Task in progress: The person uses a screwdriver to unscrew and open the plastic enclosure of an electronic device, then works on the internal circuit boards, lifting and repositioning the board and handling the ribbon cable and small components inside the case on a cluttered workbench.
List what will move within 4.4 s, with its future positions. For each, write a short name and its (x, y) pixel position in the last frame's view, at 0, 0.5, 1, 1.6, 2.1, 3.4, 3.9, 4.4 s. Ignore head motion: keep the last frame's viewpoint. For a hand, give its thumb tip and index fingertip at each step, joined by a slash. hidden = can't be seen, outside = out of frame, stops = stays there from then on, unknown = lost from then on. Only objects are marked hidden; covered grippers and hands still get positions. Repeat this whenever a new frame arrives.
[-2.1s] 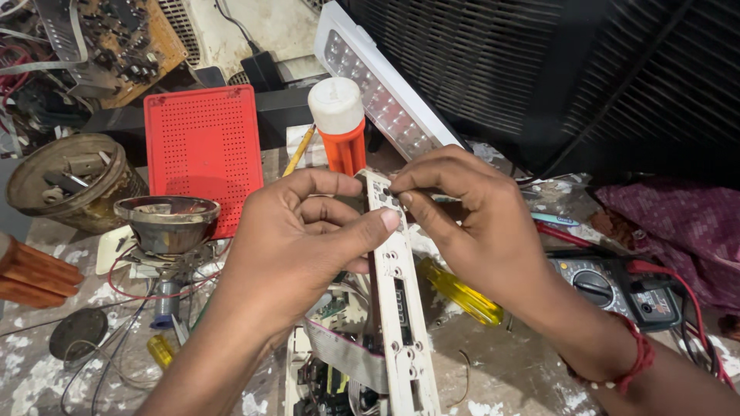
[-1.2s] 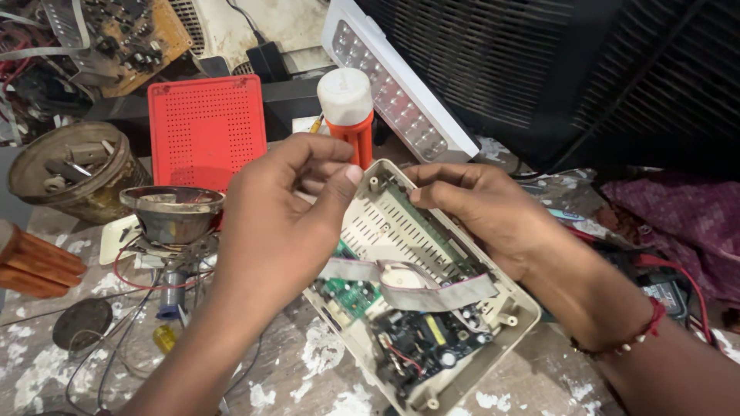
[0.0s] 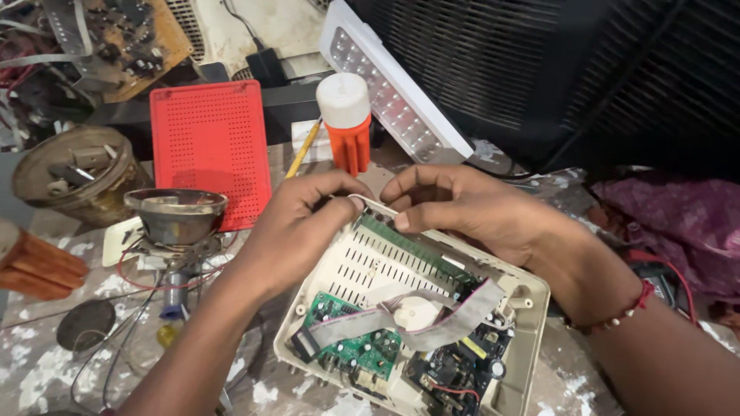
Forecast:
beige plastic device enclosure with circuit boards: (410, 312) (345, 302) (344, 307) (343, 291) (382, 267) (366, 279) (346, 249) (328, 232)
left hand: (354, 207)/(371, 208) (285, 197)/(304, 205) (289, 205)/(307, 204) (271, 190)/(295, 193) (289, 188)/(307, 191) (288, 214)/(299, 217) (255, 219)/(261, 222) (219, 239)/(226, 231)
right hand: (397, 223)/(384, 206) (478, 212)/(479, 203) (460, 227)/(464, 219) (430, 203)/(437, 187) (380, 209)/(375, 188) (346, 236)/(345, 215) (342, 238)/(328, 216) (280, 270)/(272, 258)

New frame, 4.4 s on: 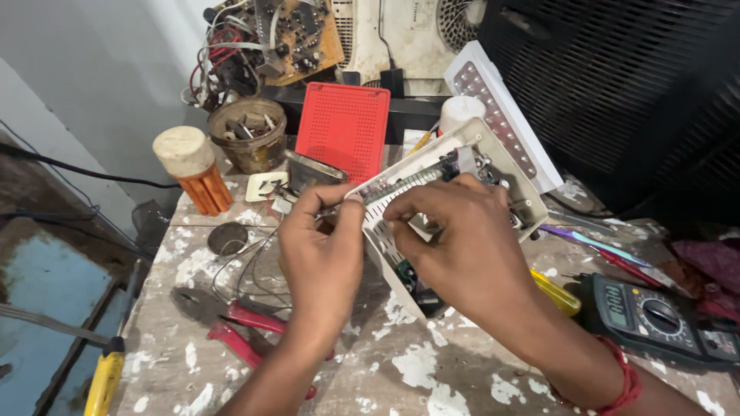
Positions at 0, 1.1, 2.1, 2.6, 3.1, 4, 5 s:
beige plastic device enclosure with circuit boards: (439, 214) (445, 228) (448, 241) (458, 247) (456, 244) (457, 255) (467, 279)
left hand: (353, 199)/(357, 195) (350, 195)/(357, 192) (358, 200)/(365, 200) (363, 205)/(368, 203) (362, 204)/(367, 202) (367, 206)/(373, 204) (393, 222)/(397, 208)
right hand: (399, 231)/(394, 221) (377, 224)/(375, 215) (380, 233)/(385, 221) (386, 238)/(389, 226) (383, 238)/(385, 225) (386, 236)/(382, 189) (399, 238)/(399, 197)

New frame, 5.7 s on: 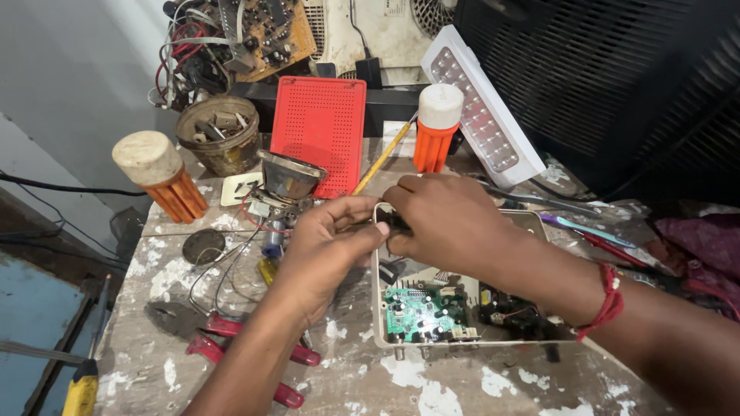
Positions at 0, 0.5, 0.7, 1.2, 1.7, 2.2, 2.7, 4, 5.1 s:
beige plastic device enclosure with circuit boards: (462, 280) (473, 290) (472, 294) (484, 299) (486, 300) (489, 298) (486, 298) (471, 300) (480, 301)
left hand: (384, 228)/(386, 207) (386, 215)/(391, 218) (386, 215)/(390, 220) (385, 219)/(390, 226) (390, 218)/(395, 231) (391, 221)/(396, 231) (391, 222)/(397, 230) (382, 218)/(386, 226) (384, 218)/(389, 227)
right hand: (396, 246)/(398, 205) (403, 243)/(394, 206) (401, 251)/(394, 211) (407, 250)/(414, 213) (412, 257)/(412, 247) (428, 254)/(411, 254) (431, 260)/(404, 258) (415, 262)/(415, 251) (417, 252)/(417, 238)

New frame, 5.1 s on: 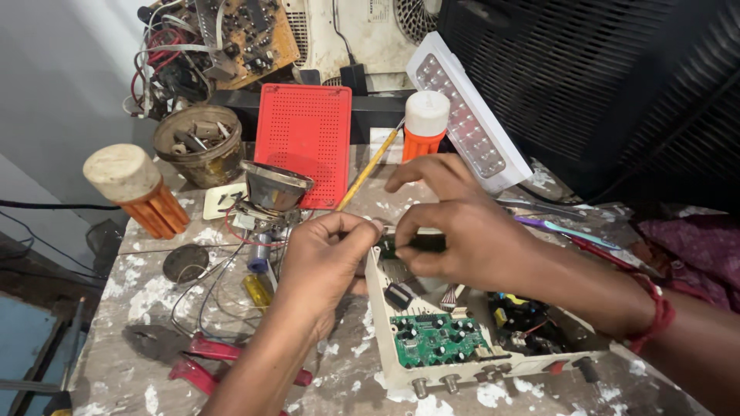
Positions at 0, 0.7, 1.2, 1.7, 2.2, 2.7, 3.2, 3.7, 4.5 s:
beige plastic device enclosure with circuit boards: (474, 310) (474, 298) (473, 294) (475, 297) (470, 295) (470, 296) (464, 287) (457, 285) (457, 291)
left hand: (374, 228)/(379, 236) (381, 228)/(382, 237) (375, 227)/(380, 237) (375, 231)/(380, 239) (374, 228)/(378, 235) (376, 227)/(380, 236) (374, 220)/(378, 215) stops
right hand: (409, 262)/(408, 248) (402, 272)/(400, 260) (398, 265)/(397, 257) (404, 267)/(403, 259) (429, 265)/(395, 256) (426, 274)/(399, 263) (437, 242)/(430, 203) (437, 241)/(428, 215) (457, 267)/(443, 230)

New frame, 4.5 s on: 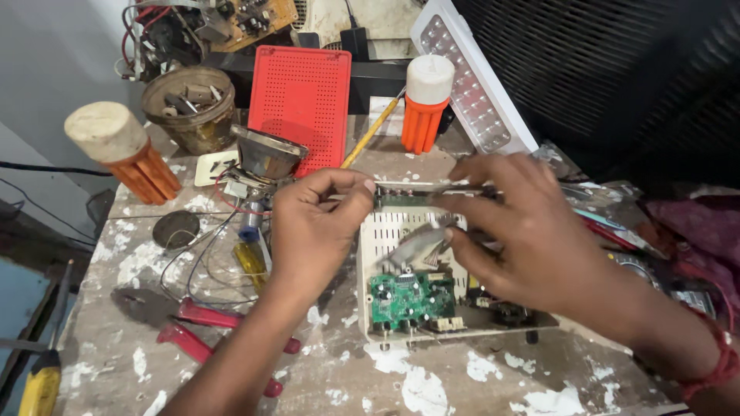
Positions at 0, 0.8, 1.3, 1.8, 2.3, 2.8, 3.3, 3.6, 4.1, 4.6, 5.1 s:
beige plastic device enclosure with circuit boards: (451, 266) (492, 204) (491, 188) (514, 198) (472, 182) (443, 170) (434, 176) (433, 178) (432, 186) stops
left hand: (369, 186)/(372, 185) (382, 203)/(379, 194) (384, 210)/(379, 209) (367, 225)/(364, 238) (366, 183)/(364, 179) (346, 150)/(344, 150) (340, 154)/(338, 159) (339, 156)/(338, 163) (340, 160)/(336, 163) (330, 170)/(328, 169) (331, 172)/(329, 173)
right hand: (452, 241)/(439, 202) (544, 176)/(531, 73) (551, 183)/(544, 97) (567, 211)/(604, 163) (528, 159)/(546, 72) (470, 154)/(488, 54) (428, 267)/(423, 243) (404, 319)/(398, 309) (415, 346)/(405, 327) (406, 235)/(402, 235) (354, 194)/(364, 204)

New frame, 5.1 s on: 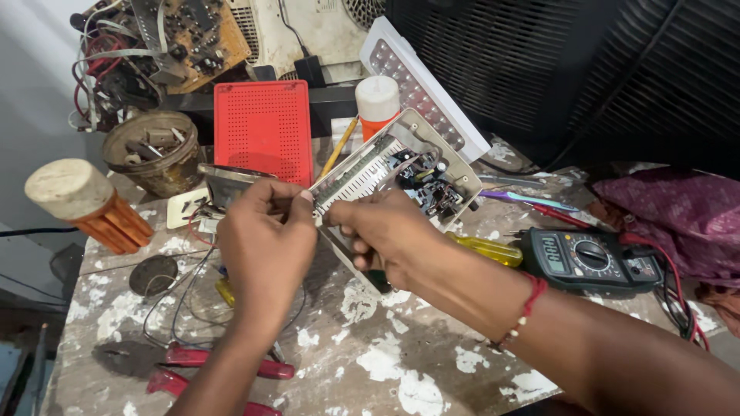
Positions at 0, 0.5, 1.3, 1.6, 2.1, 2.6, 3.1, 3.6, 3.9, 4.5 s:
beige plastic device enclosure with circuit boards: (395, 194) (394, 189) (403, 193) (409, 170) (420, 178) (397, 170) (379, 160) (368, 161) (373, 177) (367, 207)
left hand: (302, 195)/(300, 196) (302, 197)/(303, 198) (305, 191)/(304, 185) (305, 196)/(302, 192) (332, 232)/(322, 234) (306, 205)/(301, 207) (289, 192)/(283, 189) (281, 190)/(273, 184) (284, 196)/(278, 192) (289, 224)/(285, 218)
right hand: (328, 212)/(338, 221) (327, 210)/(331, 229) (437, 243)/(456, 260) (452, 220)/(440, 223) (441, 217)/(434, 217) (433, 219)/(429, 221) (395, 285)/(394, 283) (396, 281)/(392, 261) (366, 233)/(361, 223) (346, 245)/(341, 235)

